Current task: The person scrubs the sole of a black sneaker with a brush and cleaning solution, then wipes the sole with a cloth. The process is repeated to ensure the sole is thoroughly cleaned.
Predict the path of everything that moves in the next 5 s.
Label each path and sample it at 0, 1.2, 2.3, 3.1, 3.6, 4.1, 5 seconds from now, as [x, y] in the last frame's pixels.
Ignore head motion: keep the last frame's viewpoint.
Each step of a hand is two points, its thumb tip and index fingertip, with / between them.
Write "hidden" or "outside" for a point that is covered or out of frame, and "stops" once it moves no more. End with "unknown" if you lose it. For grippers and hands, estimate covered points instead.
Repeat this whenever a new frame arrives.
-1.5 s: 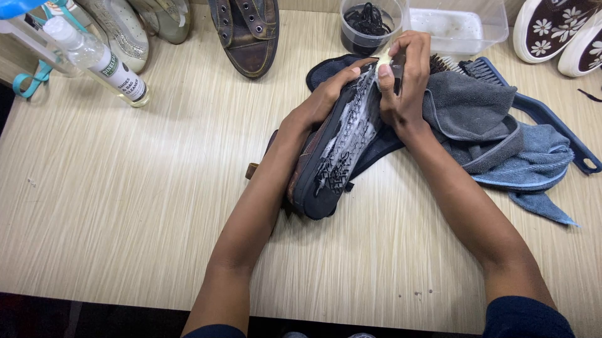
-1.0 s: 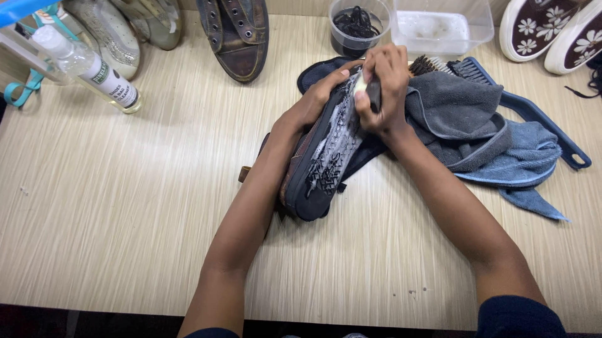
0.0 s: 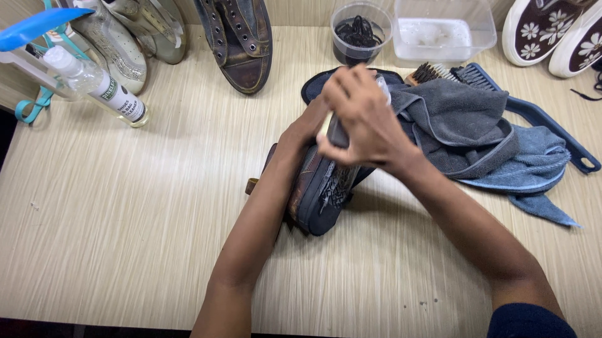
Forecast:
brown leather sneaker with black sole: [325, 174] [337, 155] [338, 153] [329, 151] [336, 150] stops
black scrub brush with pale yellow bristles: [333, 127] [388, 93] [395, 108] [365, 134] [386, 120] [364, 153] [377, 115]
left hand: [354, 107]/[358, 92] [358, 86]/[377, 73] [357, 89]/[374, 74] [347, 86]/[364, 47] [348, 65]/[337, 22] [356, 94]/[337, 34] [356, 89]/[333, 35]
right hand: [317, 137]/[331, 106] [383, 88]/[389, 86] [383, 113]/[405, 98] [366, 152]/[348, 106] [366, 114]/[378, 71] [338, 170]/[346, 120] [353, 127]/[391, 105]

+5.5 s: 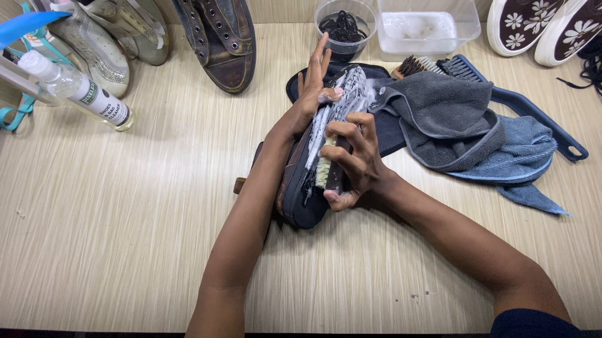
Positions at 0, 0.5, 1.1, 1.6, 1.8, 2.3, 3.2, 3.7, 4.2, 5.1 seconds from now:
black scrub brush with pale yellow bristles: [330, 167] [341, 132] [355, 105] [343, 150] [367, 104] [343, 130] [342, 117] [347, 132] [346, 167] [337, 169]
left hand: [341, 90]/[328, 35] [340, 91]/[356, 56] [338, 82]/[357, 64] [336, 89]/[354, 66] [337, 80]/[359, 60] [337, 83]/[360, 67] [340, 84]/[358, 61] [345, 87]/[357, 61] [340, 85]/[360, 67] [332, 86]/[348, 70]
right hand: [327, 196]/[325, 154] [342, 148]/[347, 129] [360, 124]/[355, 95] [339, 163]/[343, 138] [369, 109]/[369, 97] [344, 147]/[347, 124] [335, 123]/[349, 111] [335, 141]/[350, 127] [335, 174]/[342, 162] [329, 174]/[338, 163]

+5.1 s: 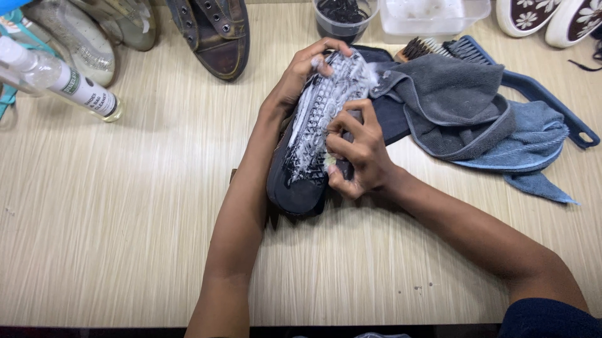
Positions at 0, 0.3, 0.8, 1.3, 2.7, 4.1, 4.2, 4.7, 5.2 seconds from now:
black scrub brush with pale yellow bristles: [337, 161] [334, 163] [353, 100] [345, 125] [322, 163] [335, 109] [334, 115] [331, 140] [325, 152]
left hand: [330, 73]/[347, 55] [330, 69]/[344, 55] [330, 70]/[345, 58] [336, 66]/[361, 53] [340, 68]/[363, 55] [338, 57]/[355, 65] [339, 62]/[357, 66] [338, 68]/[354, 42] [338, 64]/[353, 41]
right hand: [329, 167]/[338, 155] [327, 170]/[339, 161] [348, 99]/[359, 97] [339, 133]/[348, 118] [316, 173]/[327, 161] [321, 117]/[333, 100] [321, 120]/[335, 106] [321, 151]/[330, 130] [312, 163]/[324, 146]

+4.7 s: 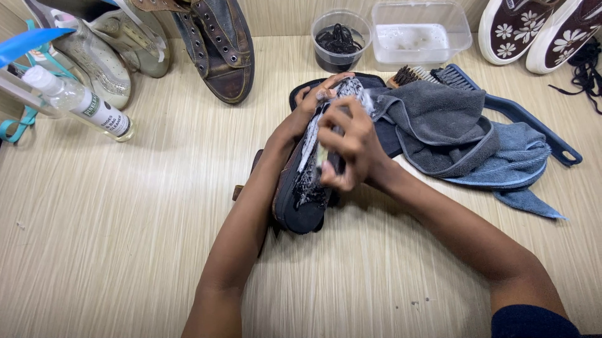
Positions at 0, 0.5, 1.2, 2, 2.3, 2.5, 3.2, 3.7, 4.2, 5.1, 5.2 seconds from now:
black scrub brush with pale yellow bristles: [329, 158] [324, 169] [333, 131] [326, 158] [327, 166] [348, 115] [314, 178] [333, 143] [345, 138] [340, 129] [321, 183]
left hand: [336, 92]/[350, 69] [336, 89]/[349, 69] [330, 84]/[343, 98] [331, 86]/[350, 77] [334, 85]/[354, 73] [332, 87]/[350, 75] [336, 87]/[350, 83] [328, 87]/[345, 74] [330, 86]/[349, 72] [334, 91]/[354, 83] [336, 86]/[356, 75]
right hand: [320, 167]/[328, 149] [312, 179]/[323, 163] [325, 141]/[337, 127] [315, 166]/[330, 153] [315, 178]/[327, 160] [338, 124]/[350, 111] [304, 187]/[316, 171] [320, 150]/[334, 137] [337, 147]/[350, 136] [330, 136]/[346, 129] [309, 193]/[323, 179]

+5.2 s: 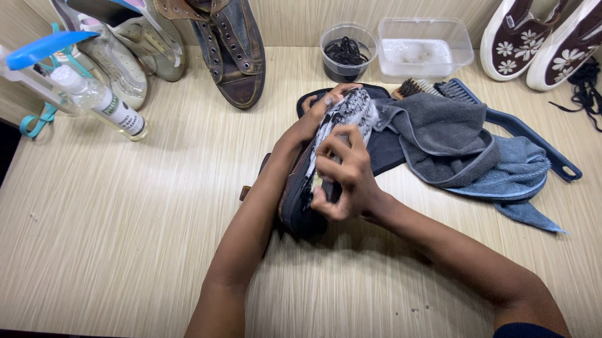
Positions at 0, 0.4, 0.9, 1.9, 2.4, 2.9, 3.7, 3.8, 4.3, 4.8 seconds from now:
black scrub brush with pale yellow bristles: [325, 184] [333, 175] [332, 180] [337, 153] [328, 174] [344, 130] [335, 158] [343, 134] [342, 148] [340, 149]
right hand: [313, 193]/[328, 181] [323, 185]/[336, 170] [321, 192]/[336, 181] [326, 161]/[336, 147] [318, 182]/[329, 168] [336, 136]/[347, 125] [325, 162]/[337, 151] [334, 140]/[346, 132] [333, 156]/[344, 145] [327, 154]/[345, 147]

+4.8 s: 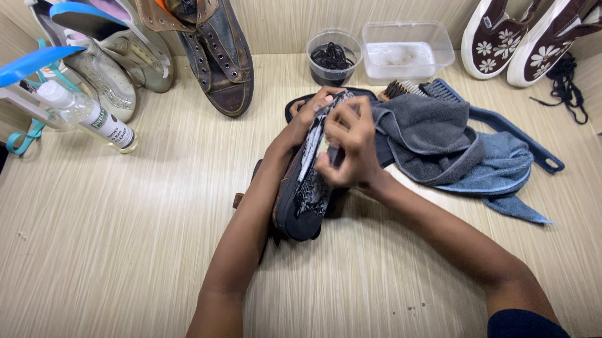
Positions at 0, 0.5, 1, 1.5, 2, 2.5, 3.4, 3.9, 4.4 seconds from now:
brown leather sneaker with black sole: [308, 169] [309, 166] [309, 164] [309, 164] [310, 164] [313, 163] [317, 134] [317, 133] [322, 138]
black scrub brush with pale yellow bristles: [330, 150] [334, 125] [330, 157] [327, 167] [339, 140] [349, 138] [337, 137] [354, 110] [432, 33]
left hand: [338, 98]/[350, 90] [333, 91]/[345, 86] [339, 75]/[344, 87] [337, 90]/[350, 85] [337, 96]/[347, 86] [339, 107]/[325, 124] [331, 89]/[343, 86] [332, 120]/[342, 81] [336, 127]/[350, 91]
right hand: [318, 156]/[335, 148] [327, 132]/[339, 122] [322, 166]/[331, 151] [317, 176]/[331, 164] [330, 145]/[345, 138] [339, 140]/[357, 138] [322, 157]/[344, 126] [338, 112]/[365, 101] [400, 37]/[445, 14]

